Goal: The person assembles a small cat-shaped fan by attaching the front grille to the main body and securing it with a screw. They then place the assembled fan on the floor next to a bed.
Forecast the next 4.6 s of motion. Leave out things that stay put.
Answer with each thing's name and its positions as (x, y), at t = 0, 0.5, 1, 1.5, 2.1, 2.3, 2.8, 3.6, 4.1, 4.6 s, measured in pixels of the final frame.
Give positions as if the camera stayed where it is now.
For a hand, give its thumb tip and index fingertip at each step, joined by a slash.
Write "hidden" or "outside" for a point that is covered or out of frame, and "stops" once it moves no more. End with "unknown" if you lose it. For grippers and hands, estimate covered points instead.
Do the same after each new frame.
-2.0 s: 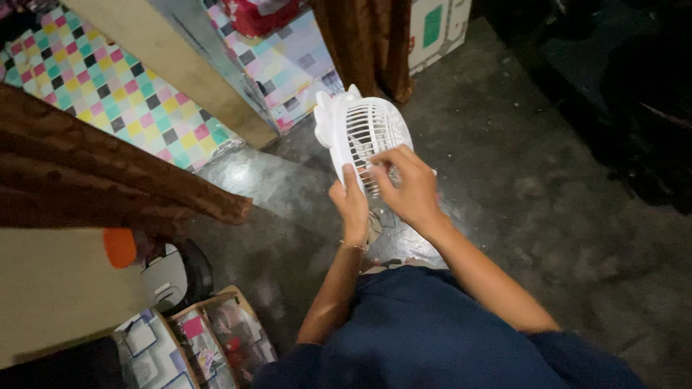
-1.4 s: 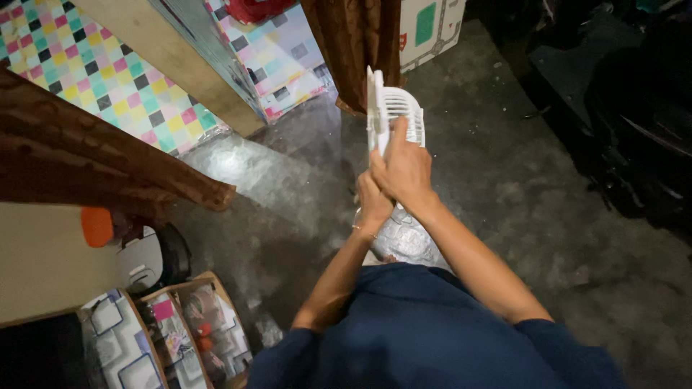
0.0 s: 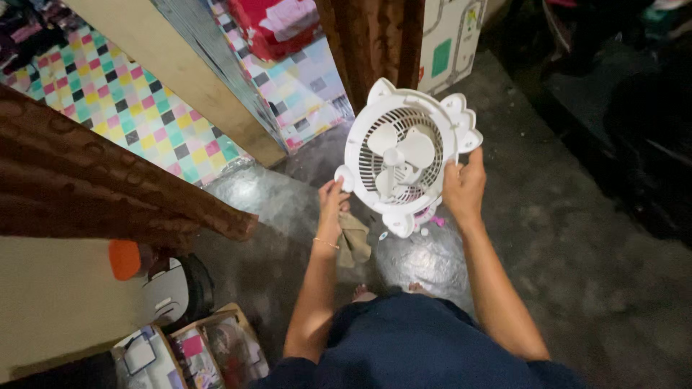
white cat-shaped fan body: (400, 155) (403, 163) (381, 165) (375, 170) (378, 174) (378, 175) (378, 191) (376, 216) (381, 214) (382, 212)
beige cleaning cloth: (353, 240) (339, 218) (354, 196) (354, 196) (361, 211) (362, 215) (362, 223) (365, 246) (364, 251) (347, 245)
grey power cord with inline switch: (383, 234) (383, 232) (383, 232) (382, 236) (383, 241) (384, 241) (378, 267) stops
left hand: (340, 180)/(336, 182) (354, 206)/(354, 186) (347, 208)/(346, 197) (349, 210)/(347, 203) (356, 210)/(354, 203) (355, 213)/(352, 206) (359, 223)/(357, 217) (360, 251)/(361, 245) (363, 249)/(362, 243) (339, 240)/(340, 236)
right hand: (453, 161)/(462, 140) (463, 146)/(461, 129) (442, 161)/(441, 165) (422, 200)/(420, 193) (418, 202)/(418, 198) (417, 203)/(417, 199) (414, 214)/(414, 211) (414, 236)/(414, 232) (417, 234)/(416, 230) (418, 232)/(417, 234)

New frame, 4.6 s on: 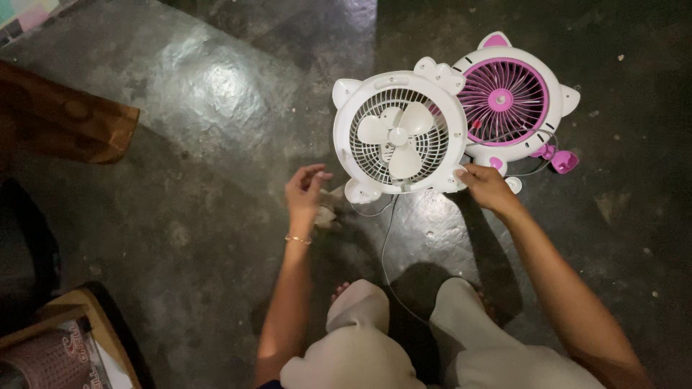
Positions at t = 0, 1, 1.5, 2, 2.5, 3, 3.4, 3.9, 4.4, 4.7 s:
white cat-shaped fan body: (399, 133) (392, 135) (391, 131) (348, 117) (342, 114) (349, 110) (346, 108) (351, 116) (349, 122) (349, 122)
grey power cord with inline switch: (387, 232) (387, 232) (387, 225) (407, 184) (408, 183) (397, 189) (409, 183) (408, 183) (415, 181) (417, 219)
small round white cap: (514, 185) (514, 185) (493, 209) (477, 227) stops
left hand: (321, 174)/(322, 168) (344, 173)/(345, 174) (346, 178)/(341, 165) (318, 173)/(315, 161) (319, 175)/(316, 162) (331, 169)/(326, 157) (330, 165)/(325, 155) (337, 168)/(317, 160) (405, 178)/(416, 182) (410, 179)/(412, 176)
right hand: (458, 173)/(453, 175) (502, 148)/(500, 140) (478, 204)/(471, 196) (459, 219)/(452, 216) (425, 186)/(425, 171) (401, 184)/(395, 178) (473, 142)/(470, 141) (481, 160)/(484, 161) (465, 199)/(465, 196) (468, 178)/(453, 166)

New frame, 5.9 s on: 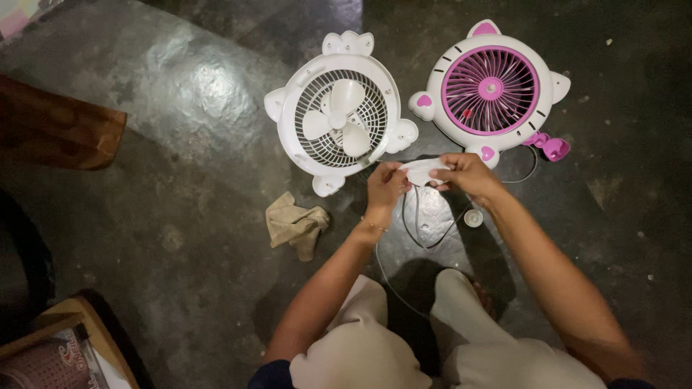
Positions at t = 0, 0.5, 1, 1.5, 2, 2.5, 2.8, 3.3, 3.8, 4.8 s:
grey power cord with inline switch: (411, 221) (403, 181) (403, 182) (398, 201) (394, 201) (397, 196) (399, 195) (407, 185) (419, 164) (427, 134)
crumpled white wipe: (424, 171) (414, 159) (388, 167) (395, 175) (402, 174) (396, 177) (395, 179) (410, 183) (427, 177) (454, 139)
left hand: (405, 171)/(404, 169) (420, 204)/(427, 193) (424, 210)/(428, 196) (384, 169)/(388, 175) (387, 168)/(388, 167) (394, 165)/(396, 164) (394, 162)/(400, 159) (388, 155)/(396, 150) (402, 160)/(410, 159) (399, 125)/(394, 132)
right hand: (432, 173)/(429, 168) (411, 163)/(420, 157) (388, 152)/(376, 153) (392, 170)/(389, 160) (417, 165)/(399, 168) (396, 168)/(393, 166) (398, 174)/(393, 178) (414, 179)/(411, 186) (434, 169)/(438, 175) (453, 125)/(453, 122)

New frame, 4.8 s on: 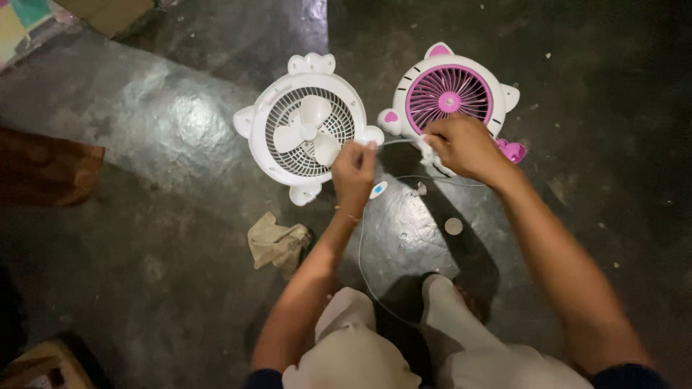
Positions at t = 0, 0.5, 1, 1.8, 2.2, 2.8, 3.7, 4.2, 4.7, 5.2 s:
grey power cord with inline switch: (391, 144) (383, 138) (381, 125) (382, 125) (374, 124) (394, 135) (392, 142) (411, 158) (420, 168) (397, 95)
crumpled white wipe: (427, 152) (398, 144) (440, 134) (408, 134) (435, 126) (412, 137) (427, 127) (413, 129) (421, 124) (460, 93)
left hand: (376, 143)/(371, 151) (372, 135)/(372, 153) (323, 125)/(331, 141) (363, 125)/(363, 141) (323, 130)/(328, 147) (384, 137)/(388, 140) (395, 148)/(392, 129) (385, 143)/(383, 131) (363, 135)/(368, 140) (342, 133)/(338, 124)
right hand: (424, 140)/(425, 137) (395, 138)/(394, 132) (441, 125)/(439, 118) (404, 129)/(402, 120) (434, 121)/(434, 114) (414, 134)/(409, 126) (426, 121)/(424, 116) (419, 121)/(415, 115) (423, 122)/(421, 113) (466, 87)/(462, 83)

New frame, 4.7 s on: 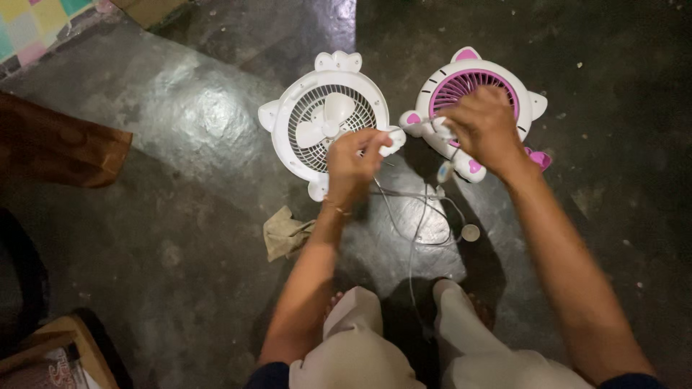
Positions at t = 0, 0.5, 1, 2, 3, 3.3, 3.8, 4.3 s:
grey power cord with inline switch: (438, 173) (419, 97) (421, 144) (428, 129) (401, 142) (397, 135) (392, 133) (372, 134)
crumpled white wipe: (442, 129) (484, 99) (425, 122) (410, 132) (427, 146) (418, 148) (410, 152) (426, 160)
left hand: (383, 136)/(388, 142) (362, 133)/(358, 124) (412, 115)/(413, 120) (381, 109)/(394, 127) (387, 123)/(386, 125) (394, 131)/(384, 119) (388, 133)/(374, 118) (338, 128)/(321, 117)
right hand: (444, 126)/(442, 117) (491, 93)/(487, 89) (429, 116)/(426, 109) (432, 115)/(416, 113) (414, 157)/(416, 140) (418, 151)/(416, 145) (409, 148)/(414, 138) (433, 153)/(429, 146)

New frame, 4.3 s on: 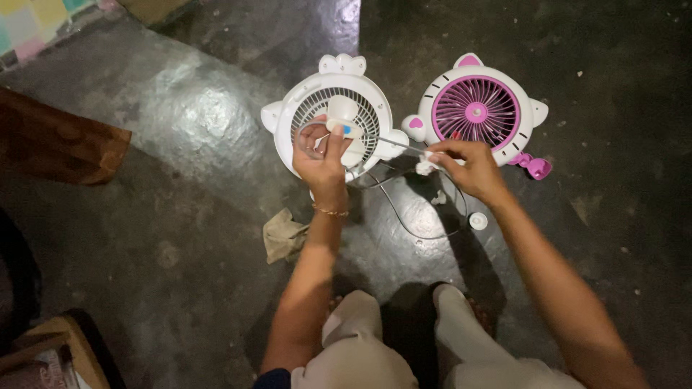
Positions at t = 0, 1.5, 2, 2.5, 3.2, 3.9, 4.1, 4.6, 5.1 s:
grey power cord with inline switch: (373, 137) (384, 137) (385, 118) (399, 156) (397, 216) (404, 242) (404, 242) (415, 231) (411, 234)
crumpled white wipe: (426, 164) (425, 163) (463, 155) (435, 153) (438, 198) (436, 195) (420, 197) (413, 194) (419, 170)
small white tissue scrap: (439, 199) (439, 199) (439, 199) (439, 199) (419, 202) (404, 204) hidden hidden hidden
left hand: (340, 131)/(322, 119) (343, 133)/(358, 143) (373, 155)/(376, 157) (411, 172)/(416, 160) (405, 194)/(407, 194) (412, 211)/(407, 193) (422, 201)/(415, 177) (412, 193)/(416, 190) (407, 193)/(394, 170)
right hand: (433, 158)/(430, 151) (428, 159)/(428, 152) (465, 133)/(457, 150) (438, 146)/(427, 137) (443, 183)/(443, 181) (432, 191)/(429, 186) (425, 190)/(416, 186) (453, 203)/(451, 195) (469, 218)/(479, 208)

